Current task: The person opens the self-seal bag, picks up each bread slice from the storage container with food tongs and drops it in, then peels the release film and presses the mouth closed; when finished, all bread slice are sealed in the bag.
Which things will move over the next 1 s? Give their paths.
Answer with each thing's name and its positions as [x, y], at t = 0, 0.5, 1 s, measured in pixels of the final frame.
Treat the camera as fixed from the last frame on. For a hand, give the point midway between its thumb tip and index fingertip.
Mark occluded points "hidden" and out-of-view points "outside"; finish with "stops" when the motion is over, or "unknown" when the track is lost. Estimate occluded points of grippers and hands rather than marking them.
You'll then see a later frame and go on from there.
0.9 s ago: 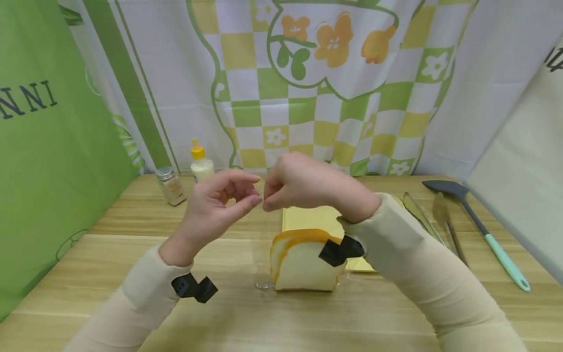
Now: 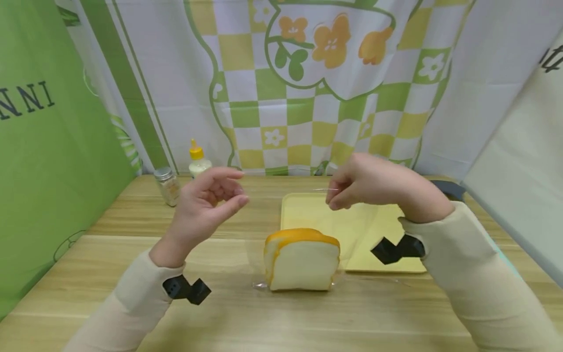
right hand: [335, 206] [361, 202] unknown

